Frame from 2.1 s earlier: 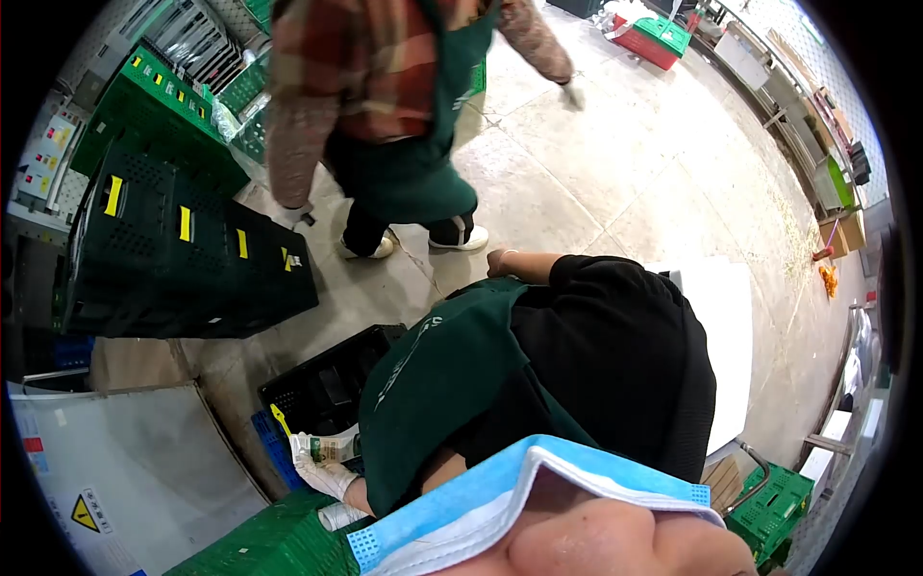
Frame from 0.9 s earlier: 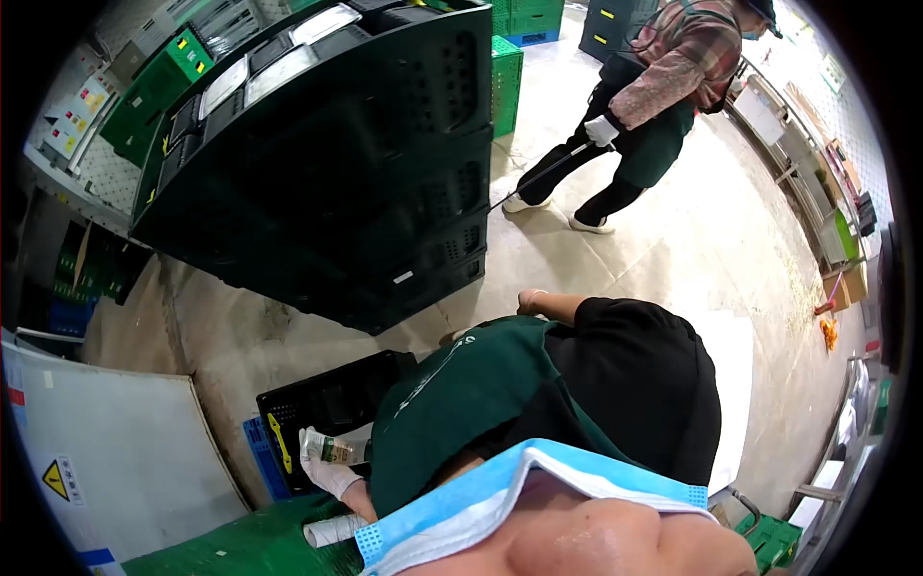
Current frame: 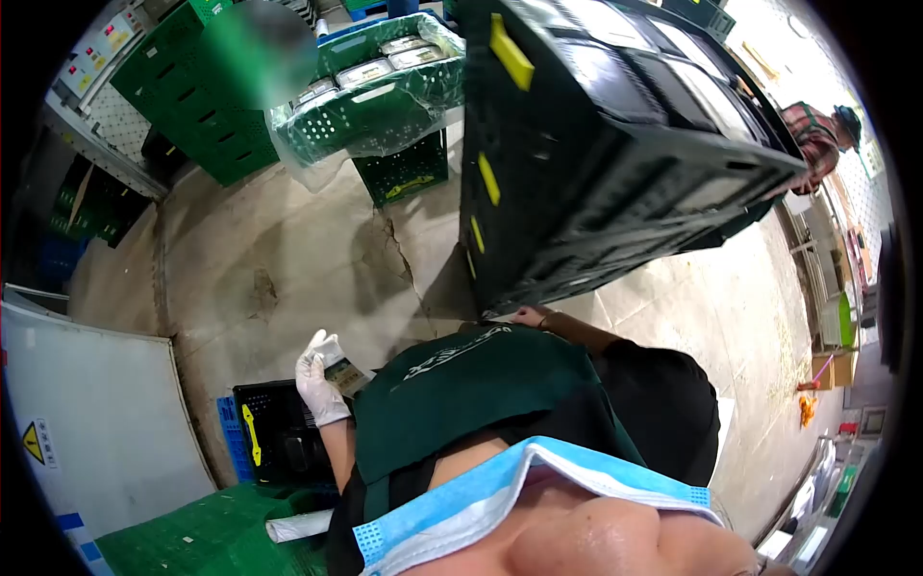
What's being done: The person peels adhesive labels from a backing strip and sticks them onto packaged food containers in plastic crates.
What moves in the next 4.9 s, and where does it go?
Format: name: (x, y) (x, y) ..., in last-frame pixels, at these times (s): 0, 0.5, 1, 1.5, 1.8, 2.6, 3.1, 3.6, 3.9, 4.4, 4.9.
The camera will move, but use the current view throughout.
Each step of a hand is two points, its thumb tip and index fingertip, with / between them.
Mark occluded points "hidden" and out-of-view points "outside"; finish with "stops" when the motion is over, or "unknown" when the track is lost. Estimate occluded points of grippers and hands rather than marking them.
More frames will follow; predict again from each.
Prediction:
backing strip of adhesive labels: (342, 369) (440, 165) (383, 87) (364, 68) (383, 61) (371, 70) (384, 58) (369, 68) (371, 71) (365, 69) (341, 118)
green and white adhesive label: hidden hidden hidden hidden hidden hidden (367, 33) (369, 70) (371, 74) (374, 59) (374, 59)
left hand: (319, 354)/(319, 339) (434, 153)/(435, 134) (380, 83)/(380, 85) (359, 72)/(358, 70) (372, 57)/(370, 58) (369, 72)/(364, 71) (383, 58)/(381, 61) (368, 69)/(362, 70) (367, 72)/(365, 73) (340, 65)/(348, 67) (367, 88)/(359, 92)
right hand: (510, 329)/(517, 325) (495, 184)/(494, 182) (388, 85)/(391, 84) (371, 60)/(369, 62) (386, 62)/(383, 65) (374, 63)/(369, 66) (370, 27)/(369, 25) (375, 66)/(370, 64) (376, 72)/(371, 69) (434, 64)/(441, 60) (443, 67)/(455, 64)

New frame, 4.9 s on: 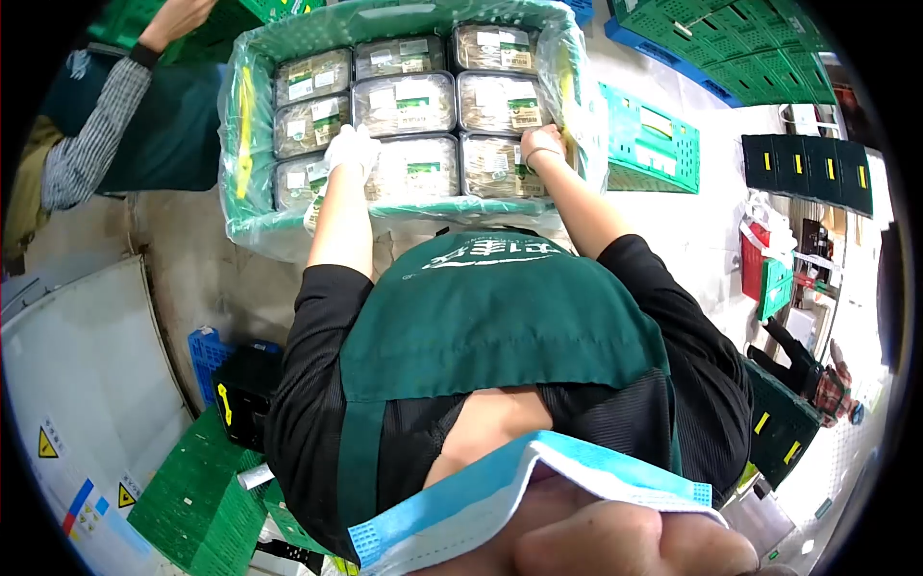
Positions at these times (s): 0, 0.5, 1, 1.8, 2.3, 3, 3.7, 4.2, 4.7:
backing strip of adhesive labels: (316, 212) (351, 278) (322, 383) (459, 381) (532, 375) (597, 358) (556, 357) (626, 271) (667, 211)
clear-lidded black food container: (405, 105) (353, 75) (210, 279) (292, 282) (499, 241) (573, 233) (523, 247) (740, 153) (675, 117)
clear-lidded black food container: (412, 167) (379, 155) (325, 323) (367, 338) (544, 306) (604, 303) (567, 308) (749, 248) (697, 167)
clear-lidded black food container: (502, 102) (485, 104) (485, 99) (602, 225) (730, 267) (761, 269) (747, 251) (778, 163) (720, 143)
clear-lidded black food container: (500, 166) (488, 169) (496, 175) (588, 323) (709, 303) (736, 301) (719, 295) (762, 200) (709, 179)
left hand: (374, 141)/(361, 137) (345, 97)/(335, 106) (204, 378)/(219, 379) (274, 346)/(284, 357) (487, 320)/(483, 342) (576, 304)/(572, 326) (533, 320)/(532, 338) (758, 188)/(753, 190) (696, 129)/(680, 128)
right hand: (529, 132)/(552, 131) (524, 126)/(542, 134) (504, 106)/(513, 113) (619, 245)/(628, 254) (721, 285)/(732, 291) (759, 290)/(763, 302) (748, 272)/(748, 284) (787, 173)/(783, 182) (732, 150)/(737, 154)

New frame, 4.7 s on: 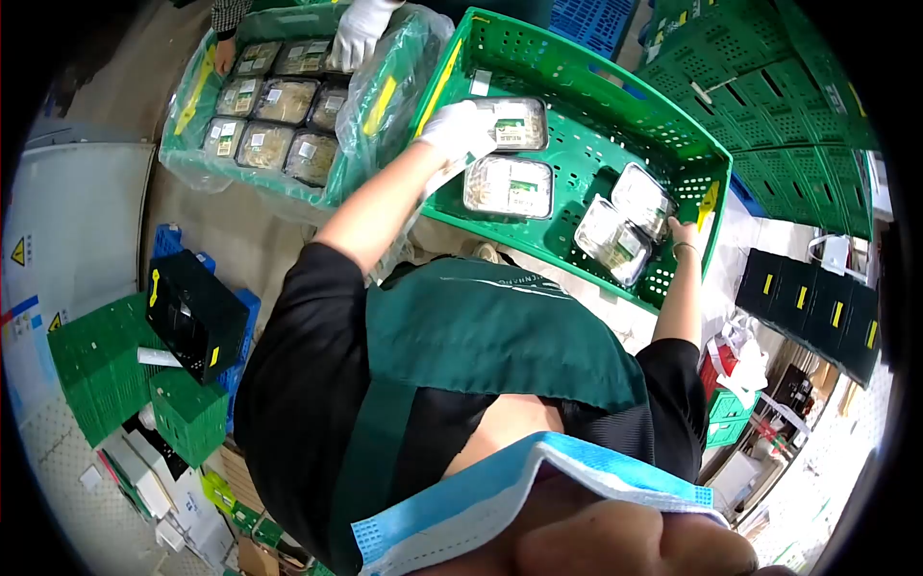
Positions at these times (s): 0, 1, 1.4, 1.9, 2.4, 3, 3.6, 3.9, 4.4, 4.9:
backing strip of adhesive labels: (411, 223) (177, 268) (183, 237) (190, 242) (173, 195) (186, 155) (207, 223) (321, 220) (395, 199) (389, 159)
clear-lidded black food container: (505, 124) (446, 106) (446, 106) (446, 106) hidden hidden hidden hidden hidden hidden
clear-lidded black food container: (508, 187) (435, 171) (435, 171) (435, 171) hidden hidden hidden hidden hidden hidden
clear-lidded black food container: (643, 199) (511, 166) (511, 166) hidden hidden hidden hidden hidden hidden hidden
clear-lidded black food container: (613, 240) (499, 218) (499, 218) hidden hidden hidden hidden hidden hidden hidden
clear-lidded black food container: (304, 58) (304, 58) (304, 58) (304, 58) (291, 56) (274, 165) (613, 269) (689, 303) (674, 311) (578, 117)
clear-lidded black food container: hidden (202, 141) (202, 141) (202, 141) (196, 133) (226, 133) (200, 98) (399, 178) (497, 119) (491, 125)
left hand: (499, 131)/(482, 130) (152, 247)/(161, 254) (171, 202)/(180, 196) (166, 200)/(171, 196) (179, 122)/(183, 124) (205, 125)/(202, 129) (162, 153)/(166, 147) (329, 159)/(316, 163) (467, 104)/(449, 99) (475, 122)/(463, 117)
right hand: (668, 216)/(680, 226) (286, 160)/(299, 141) (299, 164)/(314, 150) (256, 148)/(265, 140) (321, 62)/(333, 66) (313, 219)/(351, 208) (653, 329)/(683, 332) (709, 360)/(727, 365) (692, 367)/(707, 372) (624, 151)/(638, 143)

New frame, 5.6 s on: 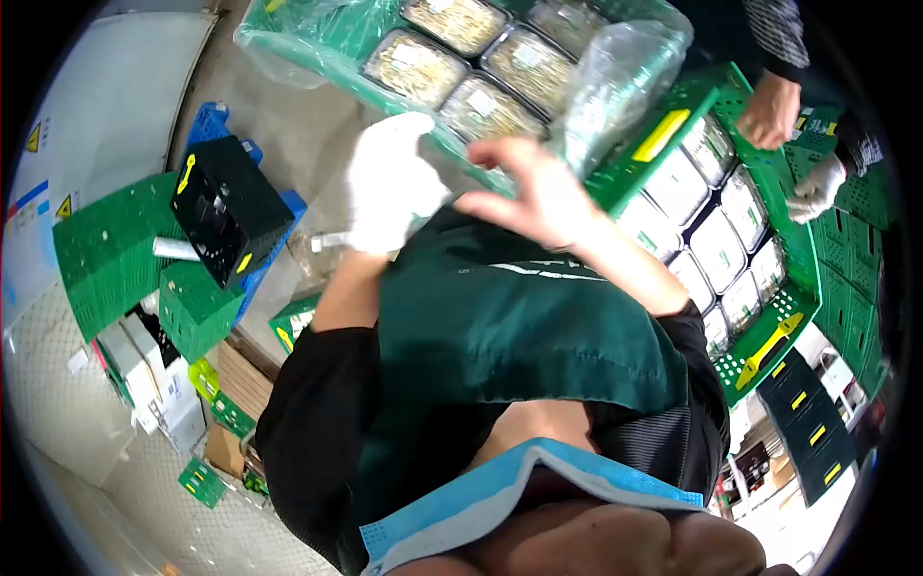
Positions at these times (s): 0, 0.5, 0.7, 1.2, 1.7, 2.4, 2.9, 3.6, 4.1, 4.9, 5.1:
backing strip of adhesive labels: (418, 219) (310, 96) (308, 74) (299, 66) (290, 85) (332, 66) (352, 63) (332, 78) (363, 73) (354, 67) (372, 69)
green and white adhesive label: hidden (318, 86) outside (458, 14) (458, 14) (458, 14) hidden hidden hidden hidden hidden
green and white adhesive label: hidden hidden hidden (313, 43) (414, 37) (362, 23) hidden hidden hidden hidden hidden
green and white adhesive label: hidden hidden hidden hidden hidden (345, 45) (522, 31) (498, 75) (483, 103) stops
green and white adhesive label: hidden hidden hidden hidden hidden hidden hidden (379, 69) (552, 53) (544, 72) (544, 72)
green and white adhesive label: hidden hidden hidden hidden hidden hidden hidden hidden hidden (372, 57) (580, 35)
left hand: (415, 144)/(412, 120) (313, 87)/(319, 84) (291, 80)/(300, 75) (285, 68)/(296, 56) (265, 100)/(273, 98) (318, 79)/(342, 57) (314, 68)/(328, 64) (318, 75)/(334, 67) (338, 78)/(344, 75) (352, 59)/(359, 60) (337, 84)/(343, 82)
right hand: (474, 192)/(481, 157) (319, 85)/(325, 76) outside (323, 46)/(333, 38) (422, 36)/(440, 25) (351, 62)/(363, 46) (526, 48)/(543, 42) (368, 61)/(384, 44) (558, 45)/(570, 38) (360, 59)/(368, 54) (584, 37)/(598, 31)

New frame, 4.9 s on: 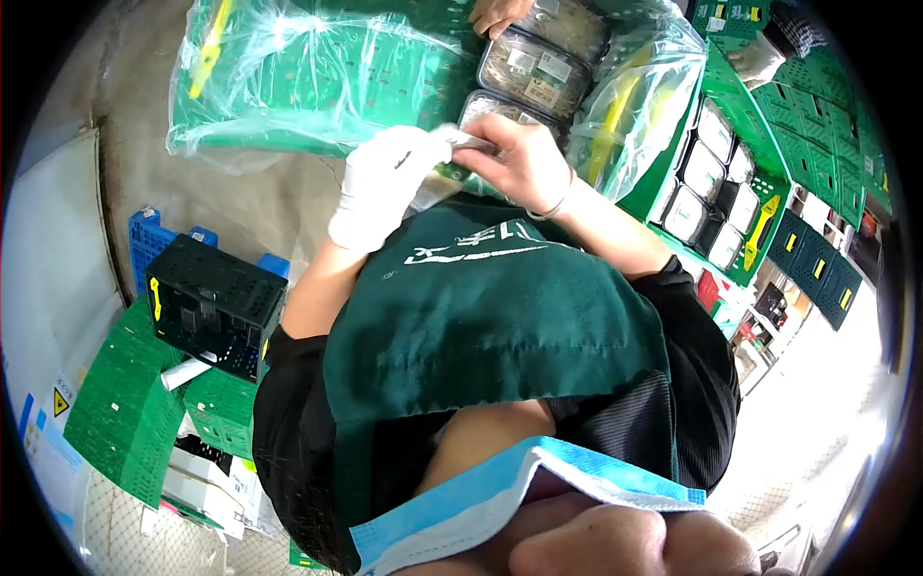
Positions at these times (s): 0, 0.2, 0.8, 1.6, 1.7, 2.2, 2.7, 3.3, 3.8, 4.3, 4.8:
backing strip of adhesive labels: (444, 166) (453, 157) (295, 216) (279, 211) (277, 210) (295, 202) (229, 330) (112, 360) (263, 463) (282, 474) (265, 467)
clear plastic crate liner: (425, 79) (425, 79) (425, 79) (425, 79) (425, 79) (457, 85) (337, 273) (199, 223) (175, 221) (192, 373) (240, 424)
clear-lidded black food container: (534, 75) (534, 75) (534, 75) (561, 93) (661, 99) hidden hidden hidden hidden hidden hidden
clear-lidded black food container: (505, 115) (505, 115) (505, 115) (517, 68) hidden hidden hidden hidden hidden hidden hidden
green and white adhesive label: (459, 147) (580, 37) (572, 20) hidden hidden hidden hidden hidden hidden hidden hidden
left hand: (433, 154)/(434, 150) (417, 186)/(417, 179) (277, 226)/(275, 210) (251, 199)/(249, 173) (244, 201)/(240, 175) (204, 132)/(220, 132) (106, 255)/(110, 253) (143, 315)/(137, 296) (262, 421)/(251, 402) (252, 449)/(239, 443) (244, 460)/(238, 455)
right hand: (457, 158)/(458, 147) (588, 41)/(597, 30) (579, 39)/(597, 32) (601, 115)/(608, 96) (708, 140)/(704, 124) (636, 139)/(653, 135) (682, 200)/(675, 164) (280, 281)/(198, 259) (169, 251)/(117, 239) (237, 398)/(211, 378) (233, 438)/(245, 433)

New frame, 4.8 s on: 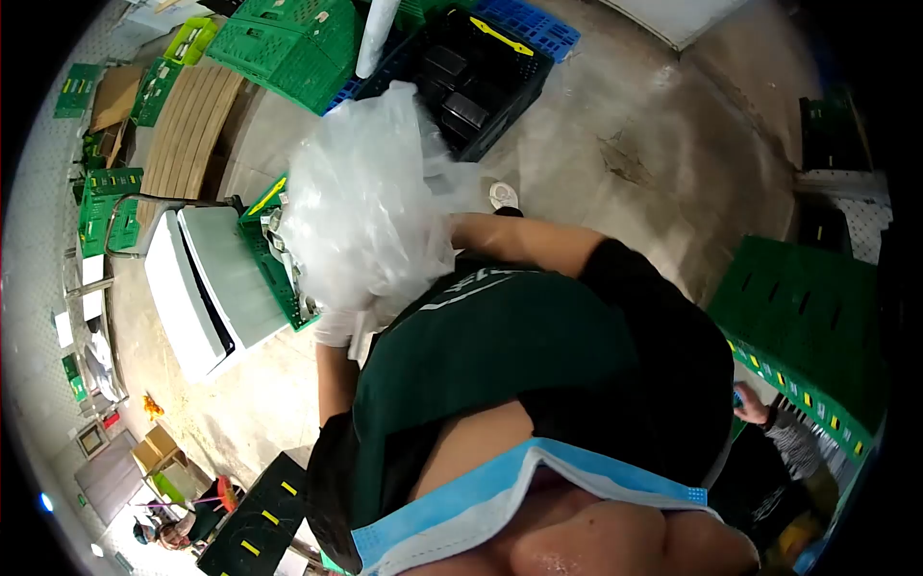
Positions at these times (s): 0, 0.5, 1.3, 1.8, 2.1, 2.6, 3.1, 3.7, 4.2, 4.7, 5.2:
backing strip of adhesive labels: (361, 328) (343, 194) (471, 155) (581, 417) (607, 477) (622, 512) (629, 497) (631, 475) (671, 397) (706, 411) (708, 421)
clear plastic crate liner: (372, 202) (385, 47) (446, 48) (446, 48) (446, 48) (446, 48) (446, 48) (446, 48) (446, 48) (446, 48) hidden
black ribbed food container: hidden hidden hidden hidden hidden hidden hidden hidden hidden (626, 483) (639, 511)
left hand: (359, 263)/(360, 236) (261, 181)/(263, 175) (464, 124)/(480, 126) (595, 431)/(603, 427) (620, 468)/(614, 466) (631, 514)/(631, 512) (634, 494)/(635, 492) (633, 479)/(639, 479) (719, 378)/(714, 384) (682, 445)/(698, 443) (671, 442)/(688, 447)
right hand: (400, 244)/(380, 242) (474, 37)/(481, 34) (476, 177)/(486, 169) (575, 418)/(580, 409) (601, 490)/(607, 482) (618, 519)/(617, 515) (619, 505)/(620, 504) (620, 480)/(625, 477) (616, 561)/(618, 563) (608, 493)/(635, 496) (627, 523)/(640, 512)

